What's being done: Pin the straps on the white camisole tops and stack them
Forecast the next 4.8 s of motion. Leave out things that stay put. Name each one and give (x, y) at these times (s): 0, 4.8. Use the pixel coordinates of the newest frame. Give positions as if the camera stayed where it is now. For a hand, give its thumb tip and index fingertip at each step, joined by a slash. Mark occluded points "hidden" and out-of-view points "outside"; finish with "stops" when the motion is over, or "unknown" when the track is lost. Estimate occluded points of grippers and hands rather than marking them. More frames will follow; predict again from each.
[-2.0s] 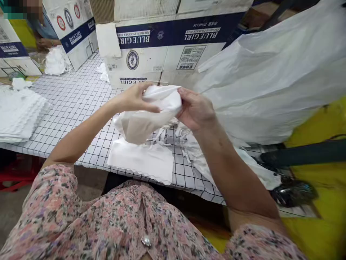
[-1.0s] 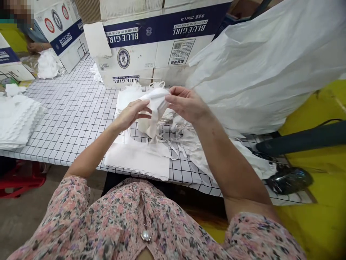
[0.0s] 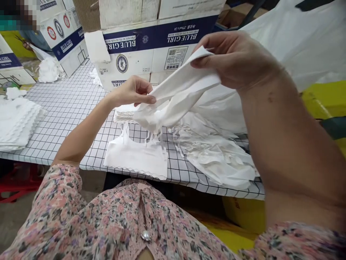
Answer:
white camisole top: (173, 97) (149, 125)
left hand: (147, 92)/(148, 87) (118, 120)/(121, 120)
right hand: (191, 64)/(199, 57) (176, 134)/(177, 134)

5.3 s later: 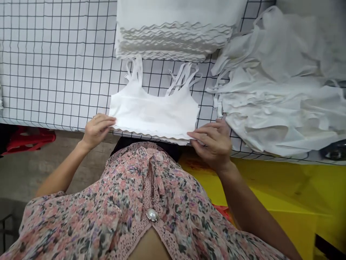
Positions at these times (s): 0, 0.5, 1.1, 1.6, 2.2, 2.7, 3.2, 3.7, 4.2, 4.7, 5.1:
left hand: (111, 125)/(115, 126) (125, 109)/(128, 101) (137, 81)/(135, 83) (132, 81)/(134, 79) (147, 73)/(156, 79) (149, 93)/(146, 98) (146, 93)/(143, 98) (143, 102)/(139, 103) (140, 110)/(133, 108) (140, 110)/(137, 111) (140, 110)/(137, 111)
right hand: (191, 137)/(186, 136) (178, 120)/(174, 98) (137, 85)/(144, 77) (178, 44)/(184, 50) (148, 92)/(151, 94) (149, 82)/(152, 75) (144, 91)/(148, 98) (139, 97)/(140, 103) (141, 97)/(143, 103) (138, 101)/(141, 109) (138, 97)/(143, 106)

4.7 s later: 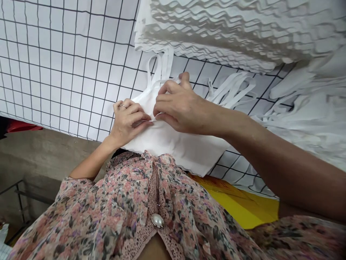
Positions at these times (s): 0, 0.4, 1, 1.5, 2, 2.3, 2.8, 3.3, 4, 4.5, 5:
white camisole top: (170, 141) (170, 141) (170, 142) (170, 142) (170, 142) (170, 142) (170, 145) (168, 136) (168, 134) (165, 136) (166, 133)
left hand: (153, 122)/(149, 121) (153, 122)/(149, 121) (153, 121)/(149, 121) (152, 122)/(150, 121) (153, 122)/(150, 122) (153, 122)/(149, 122) (152, 121)/(146, 124) (151, 123)/(144, 123) (143, 115)/(138, 108) (143, 134)/(146, 109) (204, 103)/(208, 104)
right hand: (153, 113)/(154, 120) (154, 109)/(158, 118) (153, 112)/(158, 120) (154, 114)/(155, 121) (155, 115)/(158, 122) (152, 116)/(155, 121) (149, 117)/(150, 121) (156, 108)/(163, 101) (143, 52)/(144, 54) (183, 154)/(202, 125) (231, 80)/(216, 80)

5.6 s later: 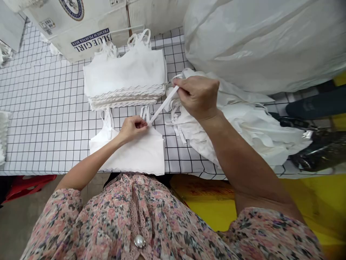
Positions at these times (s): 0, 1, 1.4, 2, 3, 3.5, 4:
white camisole top: (131, 152) (124, 162) (127, 157) (134, 155) (133, 154) (131, 154) (129, 152)
left hand: (146, 127)/(145, 129) (147, 130)/(148, 135) (145, 127)/(146, 134) (143, 146)/(141, 145) (144, 148)/(143, 148) stops
right hand: (176, 85)/(167, 85) (154, 128)/(146, 131) (141, 131)/(141, 132) (147, 138)/(147, 142) (143, 143)/(144, 147) (139, 144)/(141, 148) (145, 123)/(149, 121)

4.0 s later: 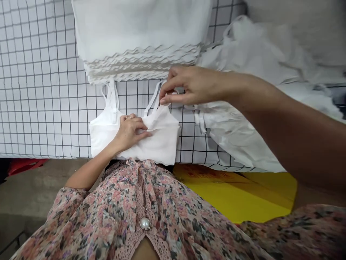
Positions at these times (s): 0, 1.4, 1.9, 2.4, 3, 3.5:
white camisole top: (136, 139) (128, 144) stops
left hand: (150, 134)/(146, 134) (99, 134)/(80, 110) (187, 127)/(189, 112) unknown
right hand: (158, 103)/(161, 101) (230, 127)/(232, 110) unknown

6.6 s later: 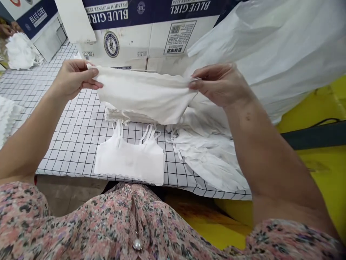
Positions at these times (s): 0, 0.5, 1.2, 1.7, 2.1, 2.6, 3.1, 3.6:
white camisole top: (143, 92) (137, 131) (136, 157) (134, 160) (135, 161) (137, 164) stops
left hand: (102, 73)/(98, 73) (106, 134)/(106, 133) (99, 162)/(102, 163) (98, 167)/(101, 169) (96, 166)/(103, 166) (124, 165)/(121, 146) (128, 164)/(126, 146) (128, 163)/(126, 147)
right hand: (191, 88)/(193, 79) (172, 137)/(170, 137) (168, 176)/(164, 175) (164, 181)/(164, 176) (164, 180)/(165, 176) (157, 164)/(155, 150) (130, 123)/(128, 124) (137, 101)/(130, 98)

